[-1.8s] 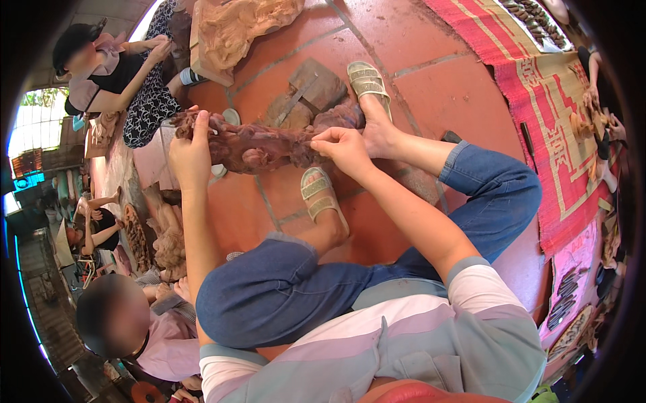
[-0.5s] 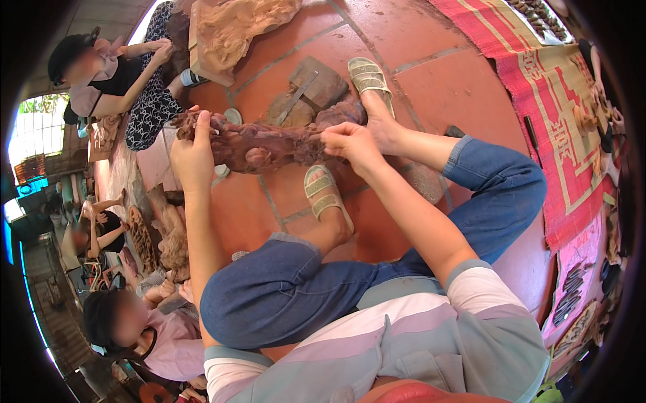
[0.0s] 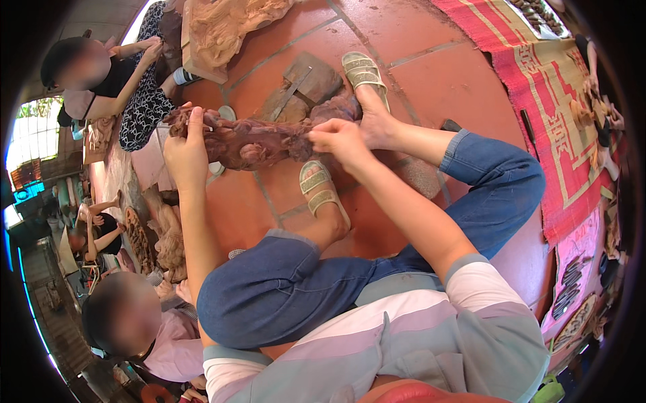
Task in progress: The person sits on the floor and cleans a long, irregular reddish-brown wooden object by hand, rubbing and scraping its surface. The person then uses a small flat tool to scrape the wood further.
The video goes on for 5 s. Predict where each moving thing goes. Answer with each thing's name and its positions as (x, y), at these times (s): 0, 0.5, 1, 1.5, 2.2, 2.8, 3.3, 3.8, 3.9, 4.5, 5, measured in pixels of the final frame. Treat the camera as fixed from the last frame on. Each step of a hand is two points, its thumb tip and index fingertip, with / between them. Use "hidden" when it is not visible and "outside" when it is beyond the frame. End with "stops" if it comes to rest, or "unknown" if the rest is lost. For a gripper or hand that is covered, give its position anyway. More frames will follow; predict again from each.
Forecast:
small folded sandpaper strip: (305, 134) (332, 126) (312, 129) (323, 133) (337, 137) (312, 138) (311, 138) hidden hidden hidden hidden
right hand: (316, 130)/(319, 130) (341, 119)/(342, 117) (329, 134)/(325, 128) (316, 135)/(309, 135) (349, 135)/(346, 131) (321, 143)/(319, 137) (318, 141)/(320, 139) (321, 141)/(320, 138) stops

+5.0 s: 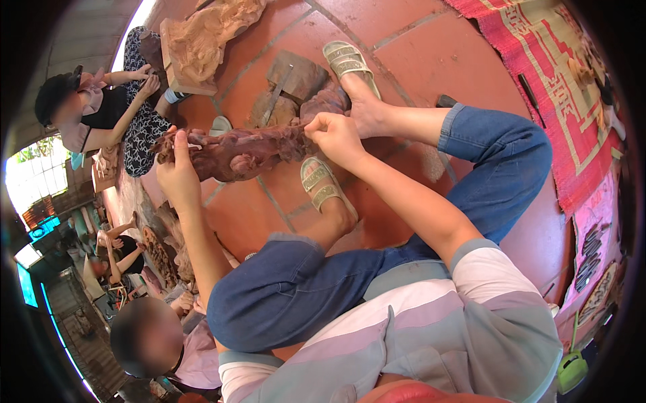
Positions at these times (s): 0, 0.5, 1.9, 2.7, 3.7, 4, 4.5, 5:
small folded sandpaper strip: hidden hidden (303, 137) (307, 125) (320, 123) (315, 133) (318, 134) (313, 135)
right hand: (311, 135)/(309, 133) (310, 137)/(307, 135) (314, 143)/(315, 140) (317, 132)/(316, 127) (326, 129)/(324, 130) (323, 136)/(321, 135) (325, 136)/(323, 134) (321, 139)/(319, 137)

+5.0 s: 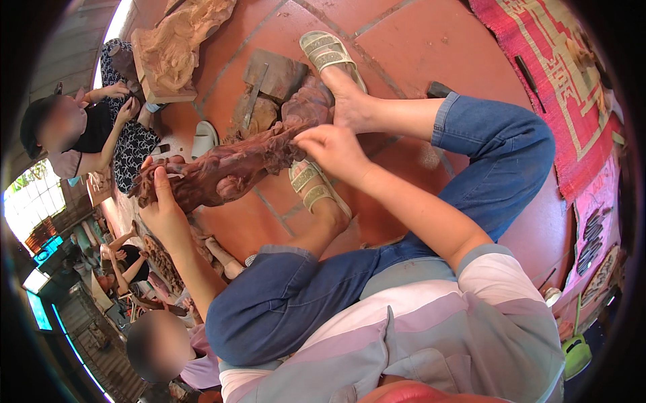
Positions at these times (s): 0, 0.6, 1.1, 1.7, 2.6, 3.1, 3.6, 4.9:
small folded sandpaper strip: (291, 142) (290, 144) (301, 144) (316, 146) (313, 135) (314, 139) (302, 137) (283, 146)
left hand: (151, 178)/(149, 164) (151, 177)/(147, 164) (158, 170)/(155, 155) (179, 213)/(161, 191) (172, 206)/(149, 184) (166, 202)/(149, 179) (156, 189)/(146, 167) (155, 185)/(149, 164)
right hand: (300, 145)/(298, 143) (302, 143)/(299, 141) (306, 139)/(305, 138) (333, 143)/(331, 138) (322, 138)/(319, 136) (319, 139)/(317, 139) (308, 138)/(308, 138) (297, 141)/(295, 139)

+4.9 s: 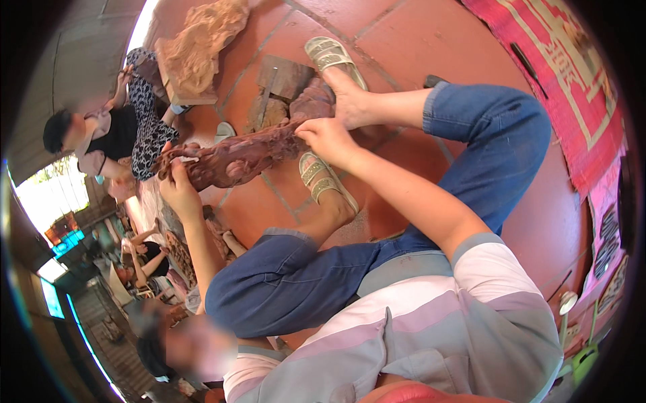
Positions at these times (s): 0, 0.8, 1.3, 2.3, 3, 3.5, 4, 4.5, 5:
reddish-brown wooden carving: (248, 154) (244, 151) (243, 153) (254, 147) (260, 138) (258, 138) (259, 135) (272, 127) (278, 123)
small folded sandpaper strip: (293, 135) hidden hidden (323, 124) (363, 116) (275, 132) (302, 122) (339, 112) (361, 80)
left hand: (176, 159)/(173, 143) (171, 160)/(167, 145) (174, 157)/(169, 141) (181, 149)/(176, 136) (193, 125)/(191, 120) (189, 128)/(189, 128) (192, 124)/(187, 123) (206, 98)/(176, 84) (196, 109)/(178, 84)
right hand: (305, 130)/(304, 129) (312, 127)/(306, 126) (301, 136)/(294, 135) (327, 119)/(324, 121) (369, 114)/(362, 110) (302, 130)/(288, 126) (332, 120)/(320, 118) (361, 122)/(351, 110) (375, 99)/(366, 87)

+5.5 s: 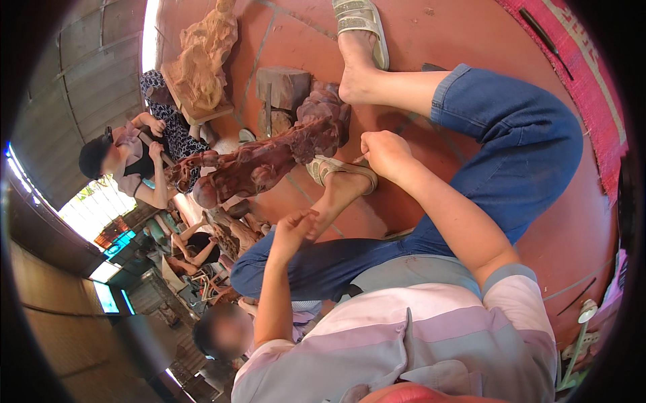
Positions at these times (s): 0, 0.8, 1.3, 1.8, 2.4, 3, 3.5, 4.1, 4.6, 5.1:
reddish-brown wooden carving: (264, 161) (264, 161) (264, 161) (264, 161) (250, 160) stops
flat metal scraper blade: (268, 109) (269, 98) (265, 219) (327, 284) (305, 169) (299, 168) (295, 172) (298, 175) (303, 161) (299, 166)
small folded sandpaper strip: (359, 159) (341, 166) (328, 170) hidden hidden hidden hidden hidden hidden hidden
left hand: (304, 213)/(309, 214) (281, 103)/(274, 103) (287, 194)/(285, 197) (340, 238)/(333, 236) (193, 155)/(153, 134) (197, 145)/(165, 125) (197, 145)/(157, 130) (196, 144)/(166, 125) (198, 142)/(170, 120) (198, 143)/(179, 122)
right hand: (370, 151)/(370, 149) (390, 129)/(388, 120) (341, 173)/(332, 170) (347, 233)/(332, 231) (296, 147)/(289, 141) (288, 149)/(286, 144) (283, 151)/(282, 148) (285, 156)/(283, 151) (290, 148)/(288, 142) (289, 148)/(286, 145)

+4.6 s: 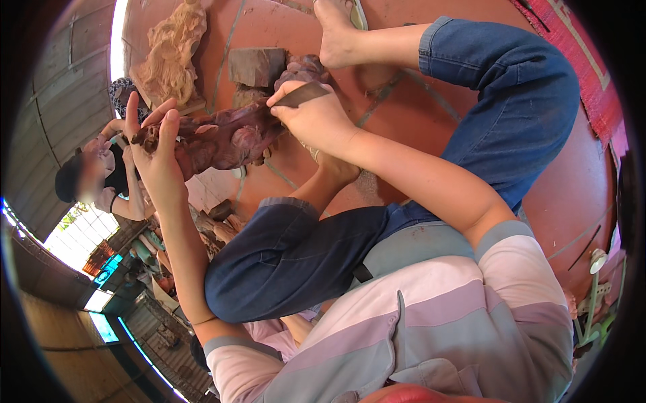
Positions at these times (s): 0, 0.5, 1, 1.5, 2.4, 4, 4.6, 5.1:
reddish-brown wooden carving: (228, 136) (229, 139) (228, 139) (225, 143) (226, 144) (237, 138) (239, 150) (239, 145)
flat metal scraper blade: (297, 97) (295, 99) (280, 97) (281, 87) (279, 98) (329, 54) (342, 33) (344, 33)
left hand: (170, 116)/(139, 101) (170, 118)/(149, 101) (169, 118)/(149, 101) (168, 121)/(151, 104) (167, 121)/(149, 104) (169, 127)/(145, 111) (164, 164)/(166, 159) (161, 155)/(164, 151)
right hand: (273, 116)/(269, 111) (272, 116)/(268, 114) (267, 108)/(267, 107) (265, 110)/(266, 108) (262, 117)/(261, 113) (305, 65)/(302, 56) (326, 35)/(322, 30) (328, 33)/(323, 29)

